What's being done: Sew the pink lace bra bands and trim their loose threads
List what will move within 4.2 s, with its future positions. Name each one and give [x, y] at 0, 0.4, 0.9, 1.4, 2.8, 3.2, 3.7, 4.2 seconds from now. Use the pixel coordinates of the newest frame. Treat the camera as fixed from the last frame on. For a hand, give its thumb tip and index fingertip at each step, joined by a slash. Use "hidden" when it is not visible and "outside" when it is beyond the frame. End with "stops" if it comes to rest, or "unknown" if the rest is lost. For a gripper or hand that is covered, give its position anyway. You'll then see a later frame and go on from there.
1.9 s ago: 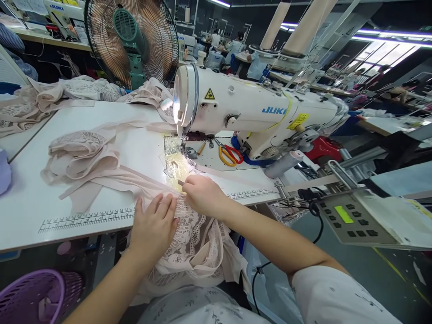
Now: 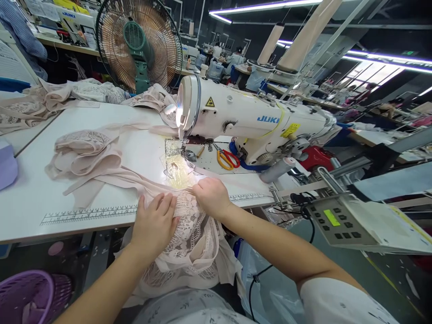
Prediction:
pink lace bra: [186, 232] [185, 235] [183, 232] [183, 229] [182, 236] [182, 236] [182, 235] [177, 221]
small flat metal gauge: [190, 189] [180, 182] hidden hidden hidden [212, 168] [223, 190] [240, 169]
left hand: [177, 214]/[178, 198] [175, 215]/[178, 199] [173, 216]/[179, 201] [175, 209]/[169, 199] [176, 179]/[178, 172] [175, 175]/[175, 161] [175, 175]/[175, 166] [177, 161]/[176, 163]
right hand: [197, 189]/[198, 195] [188, 191]/[188, 195] [219, 169]/[218, 171] [297, 242]/[304, 253] [213, 176]/[211, 177] [218, 180]/[212, 177] [226, 199]/[221, 200] [246, 173]/[240, 171]

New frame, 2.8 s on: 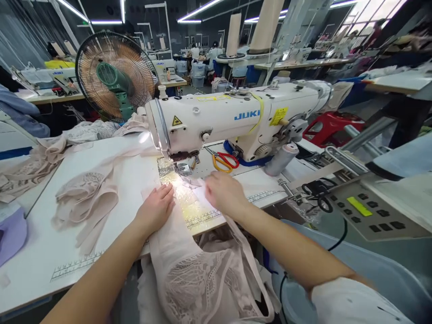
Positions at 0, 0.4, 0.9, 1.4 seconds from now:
pink lace bra: [189, 265] [189, 265] [190, 262] [183, 246]
small flat metal gauge: hidden [205, 182] [224, 201] [238, 172]
left hand: [173, 202]/[175, 192] [171, 198]/[169, 183] [171, 197]/[171, 187] [170, 183]/[171, 184]
right hand: [207, 190]/[207, 191] [213, 193]/[208, 191] [230, 210]/[225, 211] [245, 175]/[239, 173]

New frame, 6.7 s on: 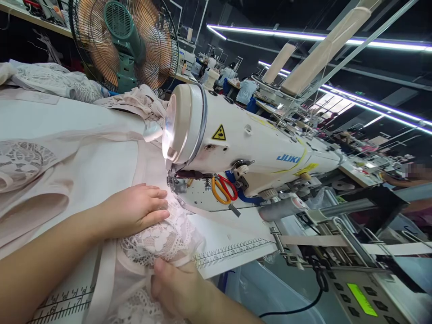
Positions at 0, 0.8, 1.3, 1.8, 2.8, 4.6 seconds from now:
pink lace bra: [155, 245] [155, 236] [151, 235] [143, 227] [145, 226] [107, 262]
left hand: [168, 213]/[166, 215] [166, 214]/[167, 207] [164, 194]/[161, 196] [165, 200]/[167, 193] [165, 199]/[165, 191] unknown
right hand: [156, 260]/[130, 284] [148, 251]/[129, 244] [149, 237]/[128, 245] [141, 224]/[135, 210] [140, 230]/[128, 230] [183, 239]/[173, 228]

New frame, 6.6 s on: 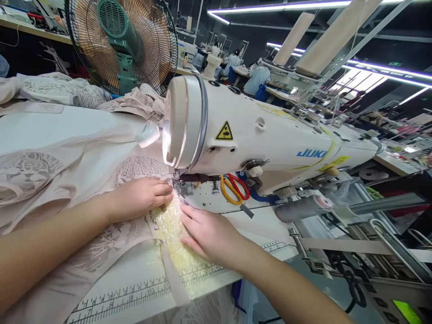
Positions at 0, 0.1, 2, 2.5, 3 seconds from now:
pink lace bra: [118, 229] [117, 232] [120, 229] [84, 257] outside
red and orange handled scissors: [233, 187] [233, 187] hidden [253, 238] outside
right hand: [183, 240]/[180, 221] [196, 235]/[191, 224] unknown

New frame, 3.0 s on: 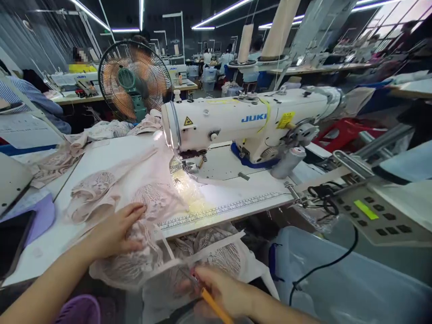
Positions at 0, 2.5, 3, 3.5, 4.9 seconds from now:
pink lace bra: [138, 234] [218, 294] [177, 300] [202, 284] [222, 261]
red and orange handled scissors: [206, 295] [274, 290] [217, 277] [245, 269] [260, 237]
right hand: outside/[184, 292] [253, 303]/[254, 287] [216, 291]/[222, 278] [247, 277]/[255, 273] [252, 244]/[262, 244]

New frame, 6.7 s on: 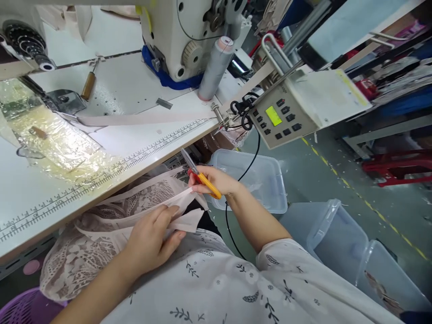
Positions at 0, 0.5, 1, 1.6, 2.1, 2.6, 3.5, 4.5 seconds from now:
pink lace bra: [118, 229] [123, 224] [114, 231] [113, 234] [138, 211] [169, 208] [111, 234] [100, 247]
red and orange handled scissors: [201, 177] [201, 188] [201, 183] [200, 187] [186, 189] [203, 205] [199, 207] [188, 205]
left hand: [178, 224]/[180, 214] [179, 206]/[179, 213] [176, 210]/[181, 215] [172, 209]/[172, 212] [180, 204]/[174, 197] [163, 193]/[168, 190] [169, 196]/[169, 207] [170, 212]/[171, 188]
right hand: [190, 193]/[194, 185] [193, 200]/[195, 192] [192, 194]/[200, 187] [189, 200]/[195, 192] [177, 202]/[190, 188] [202, 233]/[205, 215] [190, 229]/[205, 212] [176, 211]/[185, 206]

